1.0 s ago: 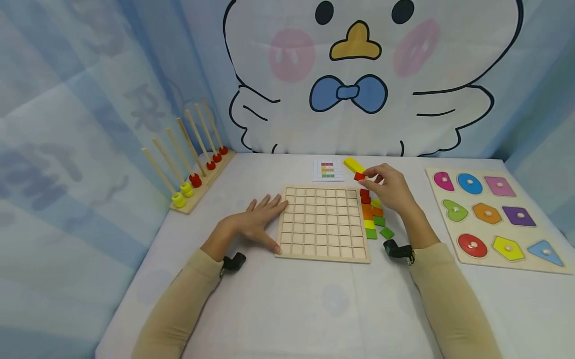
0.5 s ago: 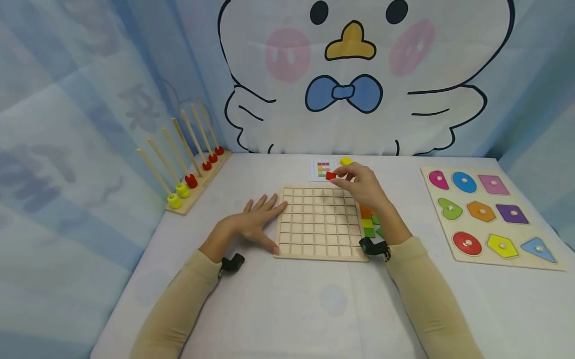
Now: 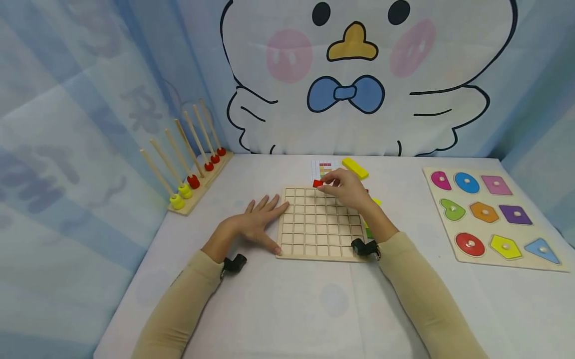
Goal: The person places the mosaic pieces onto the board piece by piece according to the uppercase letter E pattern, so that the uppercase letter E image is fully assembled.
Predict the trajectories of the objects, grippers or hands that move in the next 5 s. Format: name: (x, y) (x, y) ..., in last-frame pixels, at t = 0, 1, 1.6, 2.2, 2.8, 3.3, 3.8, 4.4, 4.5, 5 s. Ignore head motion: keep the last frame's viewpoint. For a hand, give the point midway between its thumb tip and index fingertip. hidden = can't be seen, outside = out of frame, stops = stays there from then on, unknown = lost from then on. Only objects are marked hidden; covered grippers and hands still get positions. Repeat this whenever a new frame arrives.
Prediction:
red square mosaic tile: (318, 183) (309, 198) stops
right hand: (321, 186) (312, 199) (313, 199) (313, 198) (333, 180) (352, 174) (361, 177) (363, 187) stops

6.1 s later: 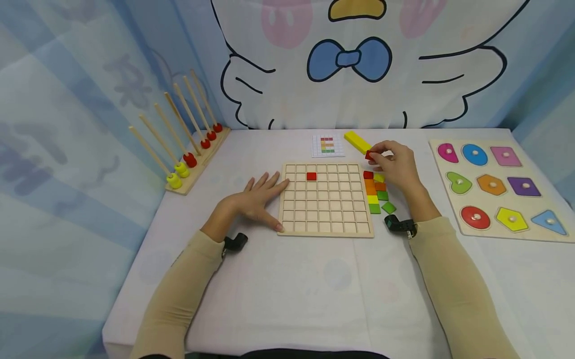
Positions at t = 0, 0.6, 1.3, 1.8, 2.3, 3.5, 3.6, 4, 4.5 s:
red square mosaic tile: (370, 155) (364, 149) (347, 148) (329, 153) (323, 168) (322, 177) stops
right hand: (371, 153) (365, 150) (347, 149) (329, 153) (324, 168) (323, 176) (323, 176) (323, 177) (327, 167)

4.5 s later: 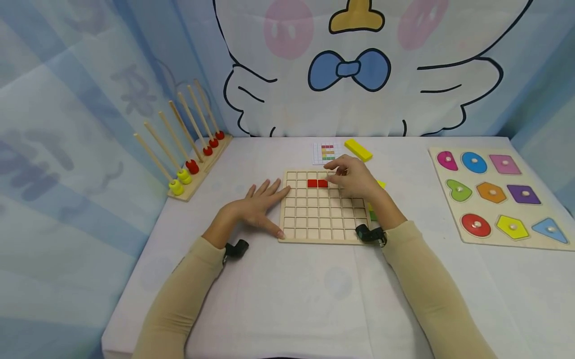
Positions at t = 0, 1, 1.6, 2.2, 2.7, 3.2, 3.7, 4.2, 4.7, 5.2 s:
red square mosaic tile: (370, 182) (370, 182) (370, 182) (369, 181) (370, 176) (368, 176) (359, 168) (349, 168) (341, 170) (334, 176)
right hand: (327, 173) (361, 164) (366, 174) (365, 179) (367, 177) (368, 171) (361, 165) (352, 167) (343, 169) (337, 176)

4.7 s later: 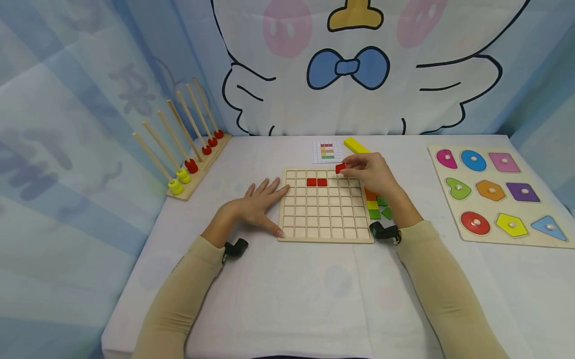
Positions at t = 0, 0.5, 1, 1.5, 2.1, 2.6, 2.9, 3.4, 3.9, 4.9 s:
red square mosaic tile: (341, 169) (333, 175) (333, 180) stops
right hand: (342, 168) (336, 174) (335, 179) (335, 181) (336, 172) (349, 168) (362, 167) (373, 170) (376, 179) (378, 175)

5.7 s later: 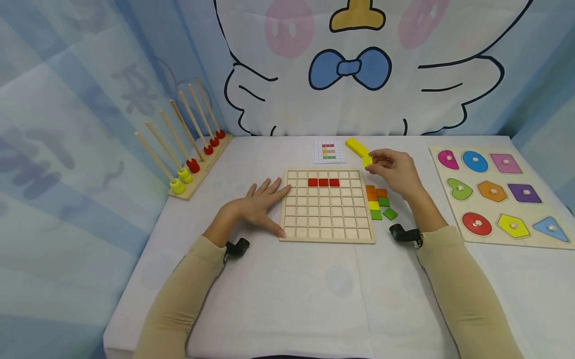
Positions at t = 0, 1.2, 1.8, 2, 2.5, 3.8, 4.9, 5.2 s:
yellow square mosaic tile: (367, 161) (329, 164) (317, 179) (314, 185) (314, 188) stops
right hand: (369, 161) (332, 167) (321, 180) (318, 185) (317, 188) (316, 192) (343, 174) (359, 172)

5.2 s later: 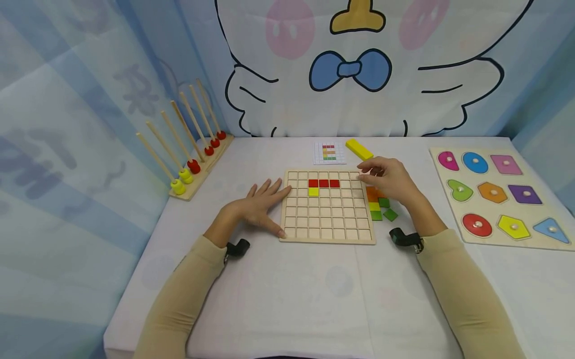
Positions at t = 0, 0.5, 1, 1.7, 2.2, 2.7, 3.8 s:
orange square mosaic tile: (371, 190) (371, 190) (371, 189) (371, 189) (371, 188) (374, 182) (352, 174)
right hand: (359, 173) (367, 177) (369, 187) (370, 187) (369, 186) (371, 182) (355, 174)

